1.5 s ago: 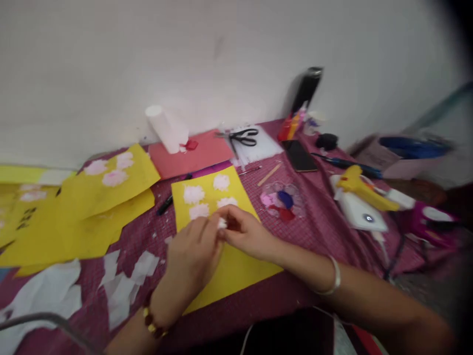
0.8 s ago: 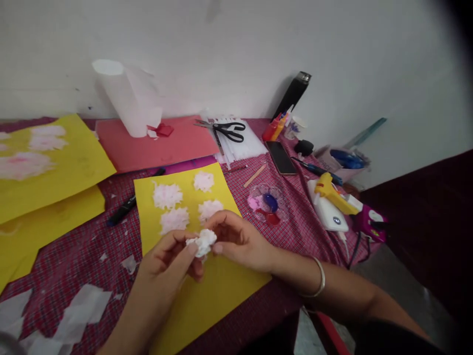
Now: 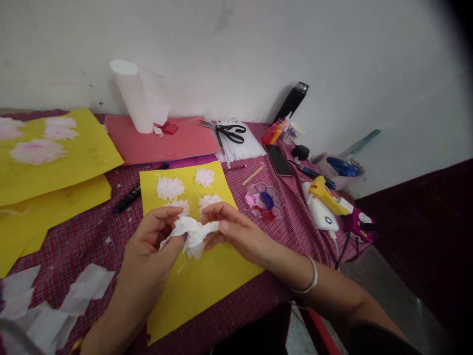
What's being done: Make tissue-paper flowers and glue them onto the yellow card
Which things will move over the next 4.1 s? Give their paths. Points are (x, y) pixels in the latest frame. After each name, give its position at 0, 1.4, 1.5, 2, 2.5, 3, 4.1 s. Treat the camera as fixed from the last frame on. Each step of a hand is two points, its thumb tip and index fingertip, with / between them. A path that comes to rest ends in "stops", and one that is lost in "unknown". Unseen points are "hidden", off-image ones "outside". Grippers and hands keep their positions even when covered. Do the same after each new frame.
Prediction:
white tissue sheet: (194, 235) (189, 236) (196, 239) (181, 238) (208, 256) (198, 236) (204, 257)
left hand: (186, 231)/(181, 216) (177, 229)/(166, 201) (197, 238)/(197, 223) (172, 211)/(171, 219) (207, 253)/(204, 243) (169, 219)/(159, 221) (210, 249)/(199, 256)
right hand: (213, 234)/(206, 218) (209, 215)/(216, 217) (199, 231)/(205, 224) (215, 209)/(212, 212) (216, 207)/(222, 212) (225, 198)/(226, 197) (229, 197)/(224, 202)

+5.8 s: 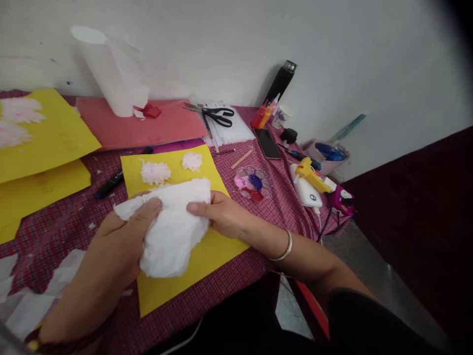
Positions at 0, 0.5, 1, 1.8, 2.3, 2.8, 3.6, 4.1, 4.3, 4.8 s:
white tissue sheet: (171, 225) (186, 255) (173, 227) (170, 247) (168, 235) (161, 220) (178, 242) (153, 240) (148, 236) (164, 249)
right hand: (188, 203)/(182, 202) (177, 246)/(194, 250) (202, 188)/(208, 200) (184, 223)/(206, 228) (185, 223)/(191, 223) (190, 202)/(194, 204) (185, 219)/(207, 223) (195, 208)/(220, 212) (194, 205)/(219, 211) (161, 225)/(172, 228)

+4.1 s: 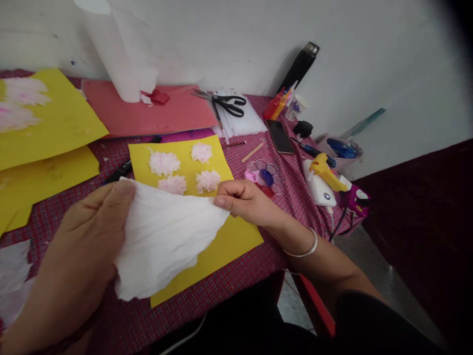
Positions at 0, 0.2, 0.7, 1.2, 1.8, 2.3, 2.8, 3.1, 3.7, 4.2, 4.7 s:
white tissue sheet: (164, 235) (159, 230) (176, 245) (190, 240) (200, 250) (196, 252) (188, 252) stops
left hand: (136, 190)/(129, 214) (129, 190)/(123, 218) (158, 211)/(163, 207) (175, 218)/(178, 222) (194, 227)/(186, 234) (192, 226)/(190, 232) (186, 221)/(184, 225) (190, 225)/(185, 226) (185, 221)/(178, 218) (197, 232)/(189, 244) (193, 231)/(187, 236)
right hand: (209, 203)/(234, 208) (207, 200)/(232, 207) (174, 221)/(185, 224) (178, 204)/(186, 215) (189, 207)/(195, 222) (184, 216)/(193, 221) (186, 238)/(195, 225) (188, 226)/(197, 220) (188, 222)/(196, 222) (195, 234)/(197, 236) (192, 237)/(194, 228)

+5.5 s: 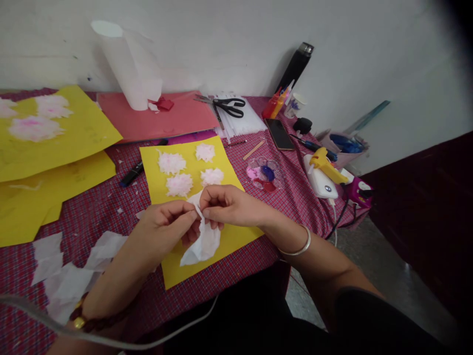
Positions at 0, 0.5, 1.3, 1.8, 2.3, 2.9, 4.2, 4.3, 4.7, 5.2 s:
left hand: (200, 215)/(200, 229) (198, 216)/(197, 234) (200, 215)/(196, 237) (198, 215)/(192, 235) (203, 209)/(199, 227) (199, 212)/(198, 222) (195, 206)/(193, 214) (191, 200)/(192, 213) (199, 210)/(193, 217) (188, 205)/(184, 212)
right hand: (202, 216)/(203, 214) (201, 220)/(206, 214) (201, 219)/(206, 214) (201, 211)/(208, 212) (198, 217)/(205, 213) (193, 218)/(206, 207) (203, 208)/(215, 207) (204, 207)/(218, 206) (200, 219)/(215, 218) (206, 206)/(218, 206)

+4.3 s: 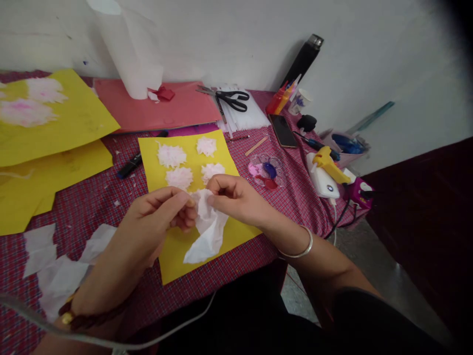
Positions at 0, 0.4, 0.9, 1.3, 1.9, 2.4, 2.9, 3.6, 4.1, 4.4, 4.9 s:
white tissue sheet: (208, 229) (205, 236) (204, 224) (194, 202) (204, 198) (217, 208) (214, 213) (195, 247) (262, 296) outside outside
left hand: (191, 195)/(192, 208) (199, 205)/(193, 213) (187, 200)/(183, 207) (163, 190)/(162, 196) (190, 223)/(189, 239) (193, 216)/(195, 233) (208, 214)/(208, 230) (228, 258)/(224, 254) (233, 352)/(210, 339) unknown
right hand: (205, 202)/(220, 201) (200, 214)/(215, 214) (207, 201)/(219, 201) (208, 180)/(222, 186) (225, 165)/(231, 176) (215, 180)/(230, 184) (221, 185)/(231, 188) (219, 280)/(215, 243) (272, 292)/(265, 275) outside outside

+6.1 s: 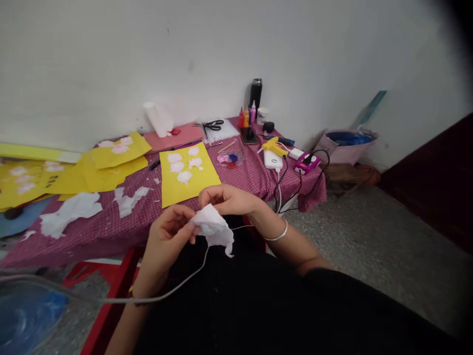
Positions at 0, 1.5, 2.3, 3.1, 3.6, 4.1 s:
white tissue sheet: (214, 227) (219, 232) (216, 212) (192, 195) (178, 199) (196, 206)
left hand: (198, 221)/(196, 219) (201, 227)/(202, 226) (178, 217)/(181, 216) (196, 206)/(191, 210) (195, 210)/(189, 216) (186, 216)/(186, 200)
right hand: (205, 216)/(205, 211) (200, 204)/(202, 205) (215, 192)/(214, 195) (200, 184)/(204, 188) (188, 207)/(199, 208) (192, 199)/(199, 205)

